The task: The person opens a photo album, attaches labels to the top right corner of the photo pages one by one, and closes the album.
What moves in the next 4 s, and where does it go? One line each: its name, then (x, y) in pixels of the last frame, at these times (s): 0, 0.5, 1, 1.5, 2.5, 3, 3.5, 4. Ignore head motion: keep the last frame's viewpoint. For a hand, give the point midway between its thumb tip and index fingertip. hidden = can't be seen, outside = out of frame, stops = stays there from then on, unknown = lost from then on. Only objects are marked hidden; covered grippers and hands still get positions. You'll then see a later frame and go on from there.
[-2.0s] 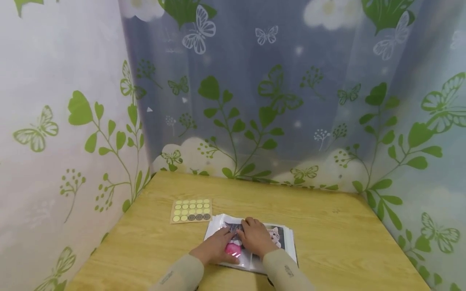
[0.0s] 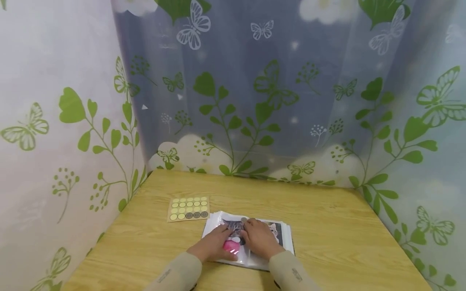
left hand: (235, 239) (235, 239) (235, 239) (235, 238) (235, 238) (234, 237) (233, 235) (228, 227)
right hand: (242, 221) (240, 220) (237, 223) (238, 224) (248, 228) (260, 235) (263, 240) (262, 240)

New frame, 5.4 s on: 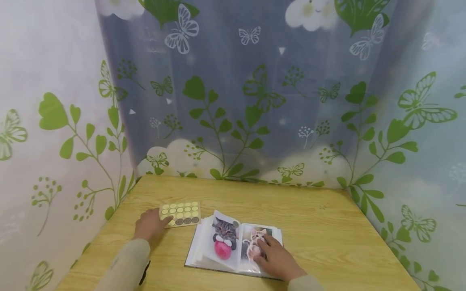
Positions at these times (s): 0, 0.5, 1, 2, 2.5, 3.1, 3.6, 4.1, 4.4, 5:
yellow sheet of round stickers: (180, 214) (180, 214) (177, 214) (180, 215) (179, 214) (178, 210) (183, 212) (185, 213) (183, 213) (188, 207)
left hand: (169, 210) (168, 218) (168, 218) (174, 220) (173, 220) (171, 215) (175, 215) (176, 215) (177, 208) (184, 207)

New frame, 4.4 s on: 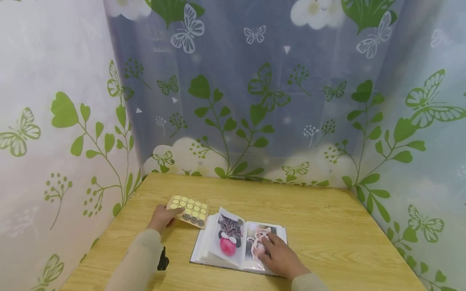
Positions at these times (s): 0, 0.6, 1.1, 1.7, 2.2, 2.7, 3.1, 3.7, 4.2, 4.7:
yellow sheet of round stickers: (189, 210) (193, 204) (194, 184) (215, 179) (234, 189) (243, 196) (242, 199) (245, 200) (249, 202) (236, 202)
round gray sticker label: hidden hidden hidden hidden (241, 200) (246, 205) (250, 209) (256, 215) (263, 213) (270, 217)
left hand: (182, 206) (189, 204) (194, 190) (216, 186) (236, 198) (248, 207) (250, 209) (249, 211) (247, 210) (236, 206)
right hand: (259, 241) (259, 241) (259, 241) (262, 230) (258, 206) (251, 207) (252, 209) (256, 211) (261, 210) (271, 214)

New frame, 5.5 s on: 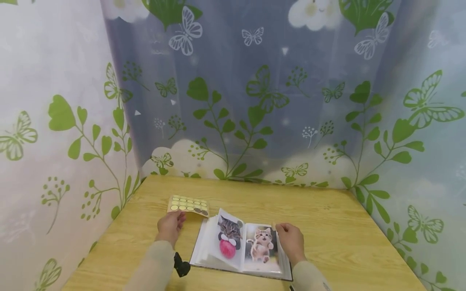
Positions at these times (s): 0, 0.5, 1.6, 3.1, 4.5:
left hand: (185, 208) (185, 207) (247, 224) (255, 254) (255, 252)
right hand: (277, 222) (278, 221) (280, 219) (269, 223) (260, 231)

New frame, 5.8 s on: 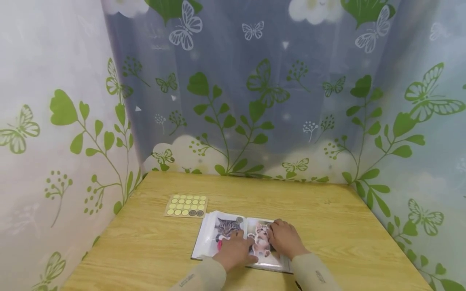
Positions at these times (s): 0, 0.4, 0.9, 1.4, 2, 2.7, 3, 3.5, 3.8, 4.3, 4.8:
right hand: (268, 223) (262, 223) (260, 223) (258, 225) (260, 231) (266, 230) (267, 226) (263, 224) stops

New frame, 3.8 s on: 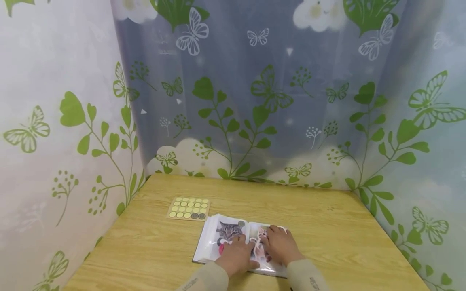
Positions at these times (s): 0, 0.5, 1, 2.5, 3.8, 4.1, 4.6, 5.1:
left hand: (255, 248) (255, 248) (255, 248) (256, 248) (266, 252) stops
right hand: (263, 229) (263, 229) (263, 228) (274, 235) (279, 236) stops

